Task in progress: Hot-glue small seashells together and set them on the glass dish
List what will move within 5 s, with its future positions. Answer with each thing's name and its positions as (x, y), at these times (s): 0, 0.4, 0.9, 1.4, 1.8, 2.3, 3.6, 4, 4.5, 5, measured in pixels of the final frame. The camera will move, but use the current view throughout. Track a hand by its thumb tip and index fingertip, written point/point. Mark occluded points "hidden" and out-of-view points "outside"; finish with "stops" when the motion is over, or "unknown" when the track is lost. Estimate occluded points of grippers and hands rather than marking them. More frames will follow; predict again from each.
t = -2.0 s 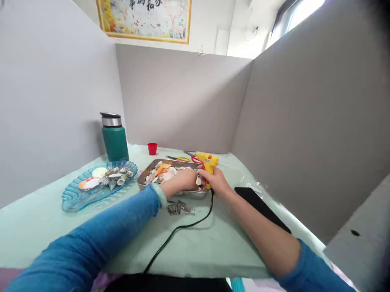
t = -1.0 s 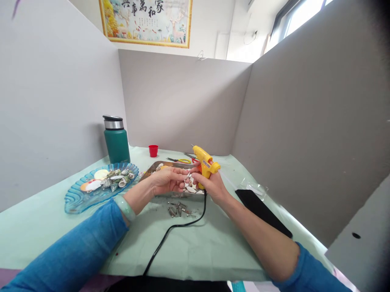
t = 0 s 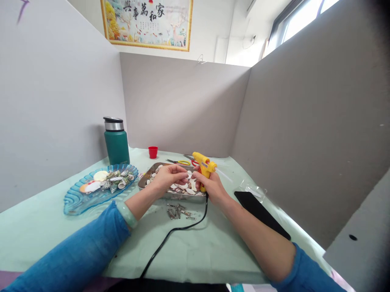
yellow hot glue gun: (205, 165) (201, 170) stops
small grey shell piece: (186, 173) (177, 164) stops
left hand: (190, 174)/(187, 174) (180, 164)/(176, 163) (181, 164)/(178, 163) (180, 163)/(178, 162) (181, 163)/(178, 162) (181, 163)/(178, 162) (180, 162)/(177, 163) (180, 162)/(177, 162) (179, 162)/(176, 162) (181, 165)/(177, 165)
right hand: (194, 172)/(196, 169) (194, 177)/(193, 178) (193, 181)/(194, 181) (194, 183)/(193, 182) stops

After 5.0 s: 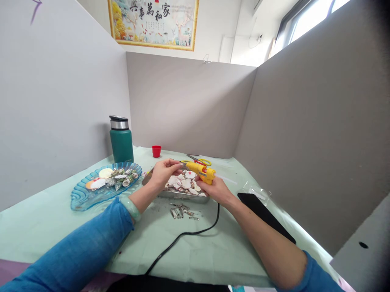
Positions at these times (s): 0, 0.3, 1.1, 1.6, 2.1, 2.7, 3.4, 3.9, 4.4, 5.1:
yellow hot glue gun: (202, 172) (202, 172) (201, 172) (201, 172) (201, 172) (201, 172) (200, 172) (200, 172) (180, 181) (181, 185)
small grey shell piece: (182, 164) (182, 164) (182, 165) (182, 165) (181, 165) (182, 165) (181, 164) (181, 164) (173, 159) (178, 161)
left hand: (184, 164)/(180, 164) (184, 164)/(180, 164) (183, 164)/(179, 164) (183, 164)/(180, 164) (183, 163)/(179, 164) (184, 164)/(181, 164) (183, 164)/(180, 164) (183, 164)/(179, 164) (173, 158)/(170, 158) (181, 160)/(176, 160)
right hand: (198, 184)/(196, 182) (198, 184)/(196, 183) (198, 184)/(196, 183) (198, 183)/(196, 183) (198, 183)/(196, 182) (199, 183)/(196, 182) (198, 184)/(195, 183) (198, 184)/(196, 183) (181, 187)/(185, 182) (194, 173)/(192, 171)

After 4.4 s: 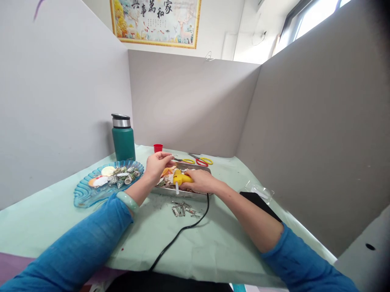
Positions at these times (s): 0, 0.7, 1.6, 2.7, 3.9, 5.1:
small grey shell piece: (174, 157) (180, 159) (181, 158) (183, 159) (183, 158) (184, 161)
left hand: (175, 156)/(171, 156) (182, 158)/(178, 158) (183, 157)/(179, 157) (185, 158)/(181, 160) (182, 156)/(183, 157) (186, 161)/(184, 162)
right hand: (182, 185)/(186, 180) (195, 171)/(194, 170) (189, 157)/(189, 152) (187, 159)/(186, 158) (190, 160)/(188, 161) (190, 161)/(188, 161)

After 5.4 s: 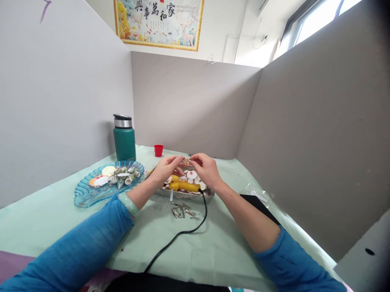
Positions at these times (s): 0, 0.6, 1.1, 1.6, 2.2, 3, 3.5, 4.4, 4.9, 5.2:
small speckled seashell: (187, 160) (186, 161) (186, 162) (188, 162) (188, 164) (185, 163) (186, 163) (121, 166) (123, 169) hidden
left hand: (183, 157)/(186, 161) (184, 160)/(181, 164) (184, 159)/(180, 165) (184, 161)/(181, 166) (186, 163)/(184, 167) (183, 161)/(181, 166) (184, 162)/(181, 167) (120, 165)/(120, 166) (120, 173)/(120, 171) (123, 165)/(122, 166)
right hand: (192, 161)/(190, 162) (190, 162)/(189, 165) (191, 161)/(190, 167) (192, 161)/(194, 169) (188, 164)/(191, 170) (188, 163)/(191, 168) (189, 163)/(191, 169) (195, 177)/(196, 181) (190, 182)/(192, 186) (186, 191)/(188, 186)

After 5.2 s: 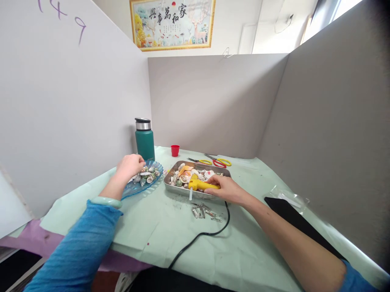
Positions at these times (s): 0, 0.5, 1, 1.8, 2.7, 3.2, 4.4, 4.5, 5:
yellow hot glue gun: (200, 185) (224, 156) (228, 162) (231, 161) (230, 162) (233, 159) (229, 163) (228, 163) (220, 169)
small dark shell piece: hidden hidden hidden hidden hidden (205, 170) (200, 166) (195, 163) (192, 159)
left hand: (145, 165)/(144, 165) (184, 176)/(186, 176) (197, 184)/(198, 184) (206, 192)/(215, 194) (198, 187)/(199, 188) (207, 172)/(204, 172) (202, 168)/(200, 167) (197, 164)/(196, 164) (193, 161)/(190, 159)
right hand: (206, 191)/(208, 186) (225, 161)/(223, 165) (224, 165)/(228, 171) (226, 164)/(230, 170) (225, 166)/(229, 172) (226, 166)/(228, 164) (218, 169)/(218, 166) (218, 170)/(218, 167) (212, 174)/(210, 176)

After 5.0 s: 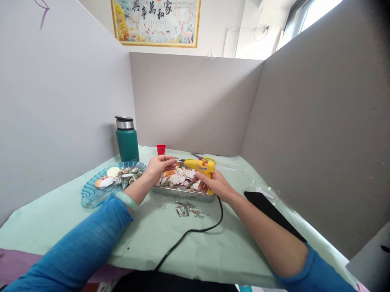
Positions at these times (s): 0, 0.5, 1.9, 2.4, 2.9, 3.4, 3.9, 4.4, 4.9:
right hand: (195, 173)/(194, 175) (194, 172)/(199, 181) (195, 172)/(203, 185) (195, 173)/(203, 186) (194, 173)/(202, 185) stops

